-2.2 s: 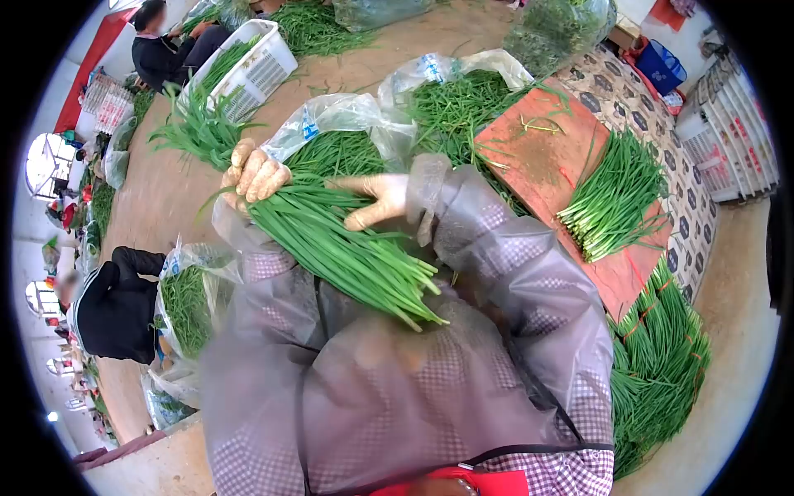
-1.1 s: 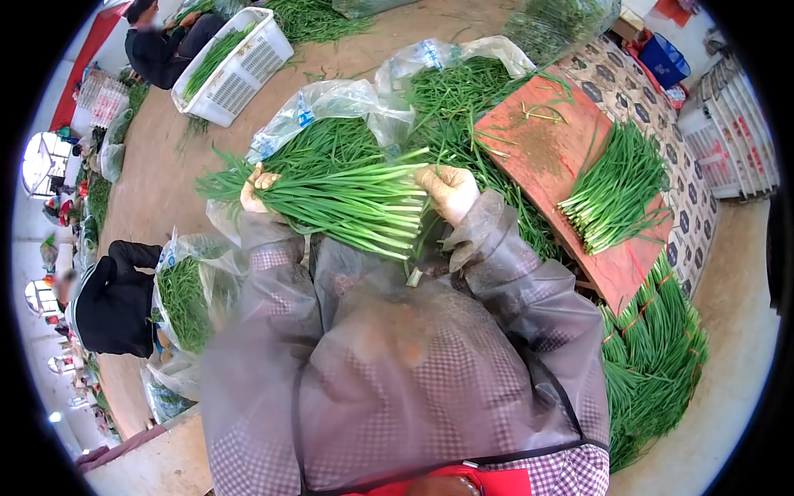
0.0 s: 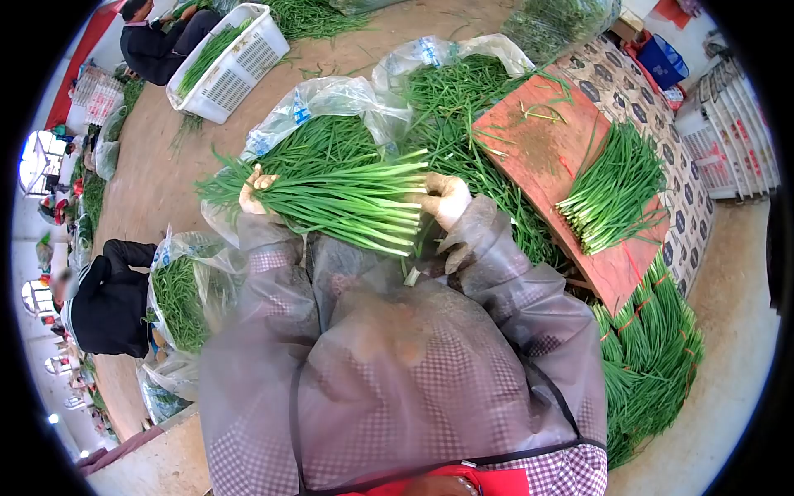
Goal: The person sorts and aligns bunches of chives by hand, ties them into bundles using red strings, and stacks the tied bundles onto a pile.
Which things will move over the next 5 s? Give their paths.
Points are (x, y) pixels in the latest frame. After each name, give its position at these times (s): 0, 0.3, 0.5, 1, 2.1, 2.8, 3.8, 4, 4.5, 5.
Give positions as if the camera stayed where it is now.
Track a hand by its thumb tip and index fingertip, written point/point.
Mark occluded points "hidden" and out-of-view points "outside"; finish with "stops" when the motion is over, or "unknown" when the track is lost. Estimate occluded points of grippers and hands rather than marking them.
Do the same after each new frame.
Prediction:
bunch of chives: (323, 198) (325, 199) (328, 195) (328, 186) (325, 181) (327, 185) stops
left hand: (253, 173)/(256, 169) (252, 180)/(260, 169) (255, 179)/(268, 168) (255, 182)/(264, 171) (261, 190)/(262, 189) (257, 191)/(264, 183) stops
right hand: (413, 199)/(409, 188) (485, 207)/(488, 188) (420, 190)/(415, 145) (482, 174)/(477, 181) (379, 207)/(379, 187) (494, 179)/(484, 178) (451, 167)/(442, 170) (480, 185)/(469, 184) (420, 211)/(413, 208) (409, 174)/(400, 172)

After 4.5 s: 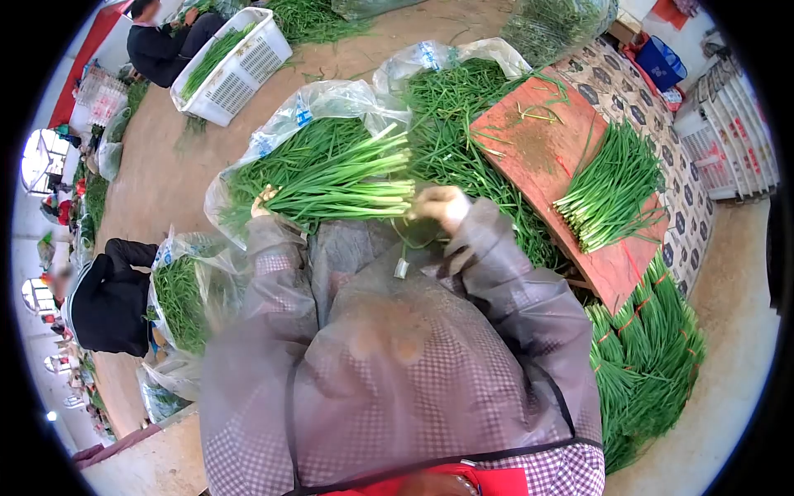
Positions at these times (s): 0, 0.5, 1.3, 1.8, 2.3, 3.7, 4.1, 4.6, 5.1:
bunch of chives: (325, 188) (327, 187) (329, 186) (328, 184) (327, 189) (294, 232) (290, 231) (277, 209) (273, 175)
left hand: (258, 192)/(267, 184) (258, 192)/(268, 184) (262, 190)/(271, 183) (260, 193)/(269, 185) (257, 193)/(266, 187) (208, 202)/(205, 198) (197, 213)/(196, 202) (183, 186)/(181, 183) (171, 149)/(168, 139)
right hand: (417, 207)/(410, 204) (406, 170)/(398, 169) (421, 192)/(416, 193) (406, 214)/(403, 217) (396, 215)/(392, 206) (474, 231)/(470, 241) (459, 209)/(456, 196) (376, 229)/(358, 205) (430, 215)/(427, 225)

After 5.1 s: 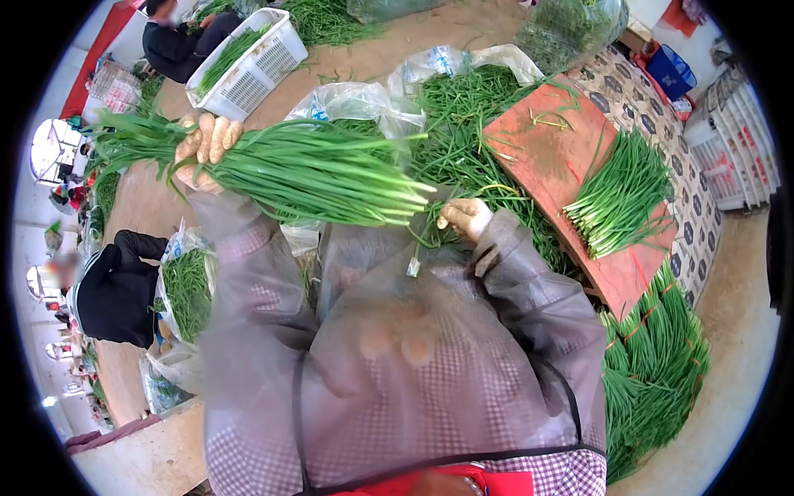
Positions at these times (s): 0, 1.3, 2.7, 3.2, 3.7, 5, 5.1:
bunch of chives: (292, 167) (377, 261) (406, 227) (399, 243) (404, 236) (371, 145) (367, 140)
left hand: (193, 137)/(190, 127) (303, 300)/(328, 290) (411, 243)/(420, 213) (407, 244)/(415, 199) (367, 189)/(384, 184) (375, 194)/(407, 182) (373, 199)/(402, 187)
right hand: (442, 216)/(439, 226) (461, 164)/(429, 150) (485, 194)/(451, 157) (430, 177)/(425, 165) (473, 152)/(471, 146) (367, 304)/(347, 282) (359, 293)/(338, 278)

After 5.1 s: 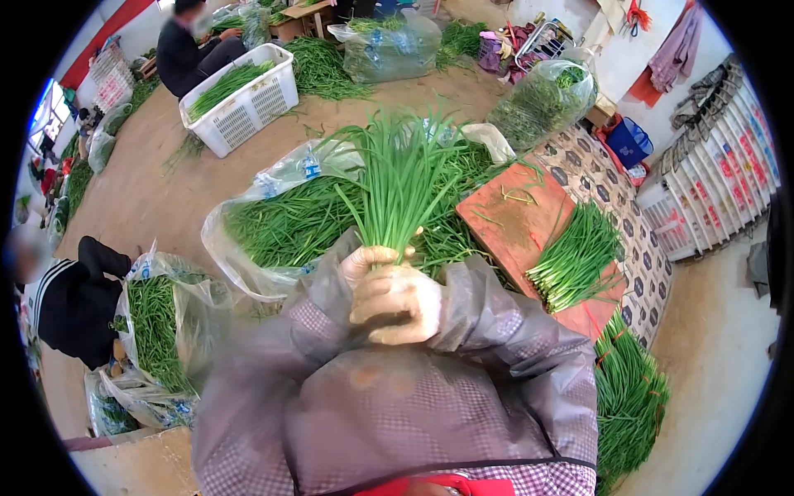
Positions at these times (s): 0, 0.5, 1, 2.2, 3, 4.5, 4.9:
bunch of chives: (395, 205) (394, 213) (394, 213) (407, 220) (410, 217) (578, 182) (592, 188)
left hand: (387, 254)/(410, 247) (389, 269)/(413, 245) (385, 268)/(413, 243) (414, 281)/(422, 264) (398, 278)/(438, 250) (533, 238)/(546, 177) (548, 223)/(557, 191)
right hand: (382, 331)/(366, 318) (455, 148)/(451, 139) (461, 192)/(460, 185) (525, 116)/(523, 113) (451, 227)/(443, 219) (564, 187)/(565, 159) (563, 197)/(569, 186)

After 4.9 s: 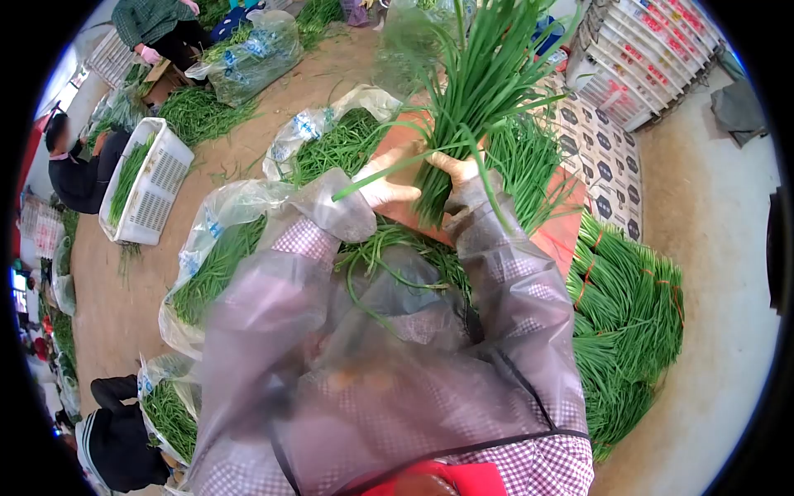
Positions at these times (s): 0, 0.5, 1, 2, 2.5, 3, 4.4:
bunch of chives: (465, 118) (464, 114) (516, 122) (521, 177) (533, 188) (527, 184) (514, 169)
red string: hidden hidden hidden (563, 240) (563, 240) (563, 240) (524, 211)
left hand: (419, 193)/(423, 144) (435, 172)/(437, 121) (511, 134)/(489, 74) (517, 229)/(481, 184) (516, 229)/(475, 184) (513, 227)/(472, 185) (500, 226)/(464, 183)
right hand: (430, 149)/(437, 128) (428, 145)/(430, 114) (513, 110)/(503, 96) (522, 168)/(516, 169) (514, 252)/(515, 263) (505, 235)/(504, 242) (540, 222)/(544, 219)

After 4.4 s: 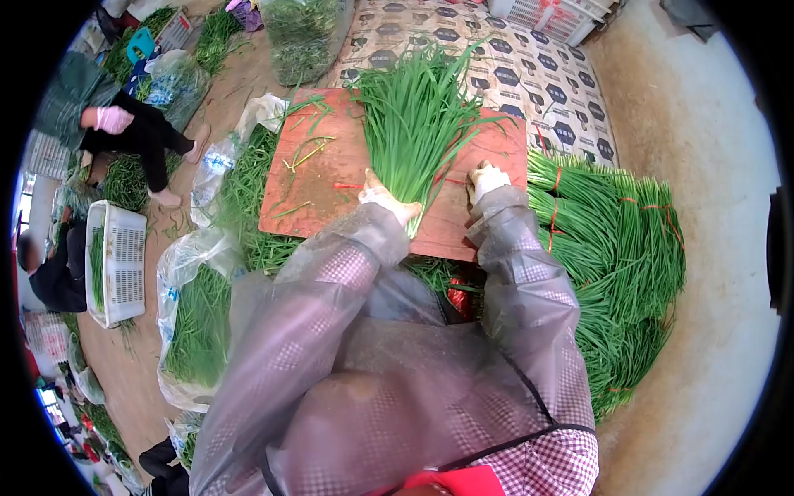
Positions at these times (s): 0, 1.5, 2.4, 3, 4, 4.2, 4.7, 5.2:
bunch of chives: (412, 136) (393, 133) (395, 136) (395, 136) (406, 144) (405, 153) (408, 170) (406, 183)
red string: (444, 179) (341, 180) (348, 179) (345, 163) (337, 170) (339, 173) (317, 182) (316, 184)
left hand: (416, 207)/(362, 171) (331, 190)/(333, 177) (338, 174)/(345, 173) (345, 158)/(345, 151) (348, 195)/(340, 157) (355, 203)/(335, 161) (335, 218)/(320, 174) (340, 208)/(331, 179)
right hand: (470, 185)/(474, 178) (359, 172)/(359, 165) (358, 176)/(360, 170) (356, 168)/(355, 159) (337, 165)/(333, 171) (342, 162)/(337, 161) (310, 156)/(300, 158) (304, 165)/(294, 169)

